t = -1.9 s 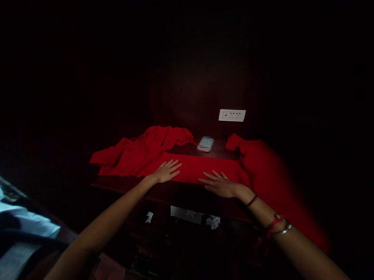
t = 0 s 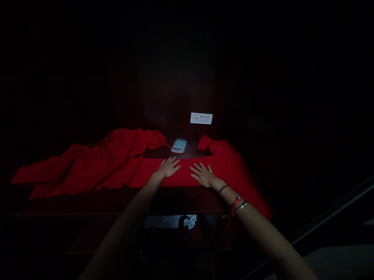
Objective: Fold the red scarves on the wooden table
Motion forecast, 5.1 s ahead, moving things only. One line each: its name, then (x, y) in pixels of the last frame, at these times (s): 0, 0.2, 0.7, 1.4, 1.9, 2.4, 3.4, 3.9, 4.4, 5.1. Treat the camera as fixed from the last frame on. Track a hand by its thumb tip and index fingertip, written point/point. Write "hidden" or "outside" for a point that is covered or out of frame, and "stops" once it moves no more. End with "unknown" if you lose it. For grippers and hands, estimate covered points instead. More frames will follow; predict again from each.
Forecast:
long red fringed scarf: (183, 173) (183, 173) (183, 173) (183, 173) (183, 173) (183, 173) (183, 173) (183, 173) (183, 173) (160, 167)
right hand: (191, 175)/(190, 167) (216, 171)/(214, 164) (183, 180)/(182, 171) (188, 169)/(186, 160) (195, 169)/(194, 160) (191, 169)/(192, 163) (178, 171)/(180, 162) (206, 171)/(207, 164) (187, 183)/(184, 175) (162, 184)/(162, 184)

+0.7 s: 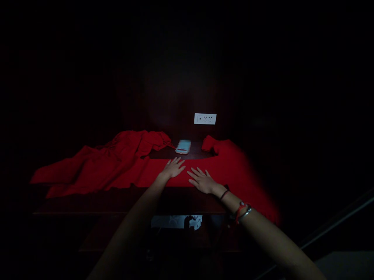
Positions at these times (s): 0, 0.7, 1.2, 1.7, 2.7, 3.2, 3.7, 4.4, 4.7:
long red fringed scarf: (183, 176) (183, 176) (183, 176) (183, 176) (183, 176) (183, 176) (183, 176) (165, 168) (159, 167)
left hand: (185, 167)/(184, 161) (185, 167)/(183, 161) (187, 166)/(185, 160) (162, 167)/(159, 162) (160, 162)/(161, 158) (154, 167)/(156, 161) (161, 161)/(161, 157) (155, 159)/(159, 158) (148, 159)/(151, 159)
right hand: (188, 181)/(187, 172) (192, 170)/(191, 161) (200, 170)/(199, 161) (195, 170)/(196, 163) (183, 171)/(184, 163) (211, 171)/(212, 165) (192, 184)/(189, 175) (167, 184)/(168, 184) (160, 182)/(159, 183)

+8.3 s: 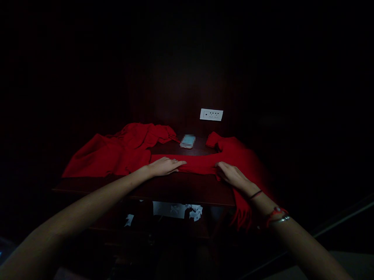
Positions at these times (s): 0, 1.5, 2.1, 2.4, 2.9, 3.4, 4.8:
long red fringed scarf: (190, 164) (182, 166) (183, 167) (186, 151) (186, 152) (179, 165) (190, 172)
left hand: (178, 170)/(185, 164) (170, 175)/(175, 175) (158, 170)/(165, 172) (161, 147)/(165, 146) (156, 138)/(158, 136) (141, 164)/(141, 162) (197, 161)/(194, 157)
right hand: (219, 172)/(215, 168) (225, 175)/(224, 175) (228, 178)/(224, 177) (238, 158)/(233, 154) (234, 159)/(232, 159) (249, 159)/(244, 159) (238, 162)/(235, 161)

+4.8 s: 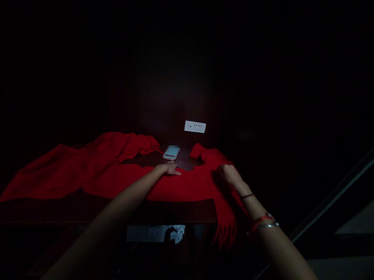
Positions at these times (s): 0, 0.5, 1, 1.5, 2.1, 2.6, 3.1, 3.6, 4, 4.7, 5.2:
long red fringed scarf: (172, 186) (174, 178) (170, 181) (170, 181) (170, 181) (171, 181) (168, 178) (192, 175) (169, 179) (171, 178) (166, 178)
left hand: (180, 173)/(178, 169) (173, 166)/(173, 165) (147, 179)/(151, 170) (160, 183)/(164, 173) (164, 171)/(166, 169) (182, 169)/(181, 169) (174, 163)/(175, 163) (216, 145)/(218, 143) (226, 159)/(227, 155) (158, 173)/(156, 165) (152, 182)/(156, 171)
right hand: (220, 173)/(217, 173) (213, 160)/(211, 161) (206, 174)/(205, 166) (192, 184)/(190, 175) (193, 195)/(189, 191) (189, 190)/(187, 190) (190, 188)/(185, 186) (234, 175)/(229, 172) (241, 186)/(241, 181) (190, 175)/(191, 167) (183, 182)/(185, 171)

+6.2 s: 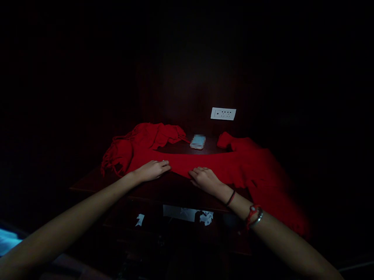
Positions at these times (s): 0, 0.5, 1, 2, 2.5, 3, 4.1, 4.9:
long red fringed scarf: (190, 163) (185, 159) (186, 153) (197, 159) (195, 166) (198, 166) (206, 166) (206, 167)
left hand: (165, 169)/(169, 169) (136, 166)/(146, 162) (119, 136)/(122, 132) (98, 147)/(108, 142) (143, 159)/(143, 157) (184, 157)/(184, 157) (267, 150)/(264, 144) (178, 175)/(187, 167)
right hand: (194, 180)/(192, 177) (201, 164)/(199, 167) (204, 156)/(204, 159) (198, 169)/(197, 172) (204, 178)/(202, 178) (207, 181)/(205, 182) (282, 182)/(282, 176) (236, 178)/(228, 170)

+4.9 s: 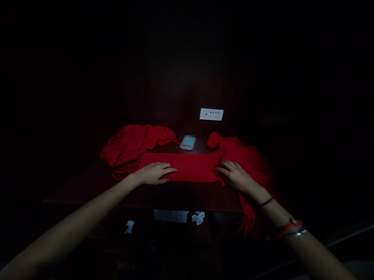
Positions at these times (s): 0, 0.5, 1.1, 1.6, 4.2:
long red fringed scarf: (196, 167) (194, 161) (195, 157) (196, 154) (193, 168)
left hand: (168, 177)/(177, 168) (166, 167)/(167, 164) (160, 146)/(165, 144) (159, 144)/(166, 141) (132, 168)/(138, 166)
right hand: (225, 176)/(217, 169) (217, 164)/(216, 161) (211, 172)/(206, 167) (218, 158)/(215, 157) (230, 175)/(227, 173)

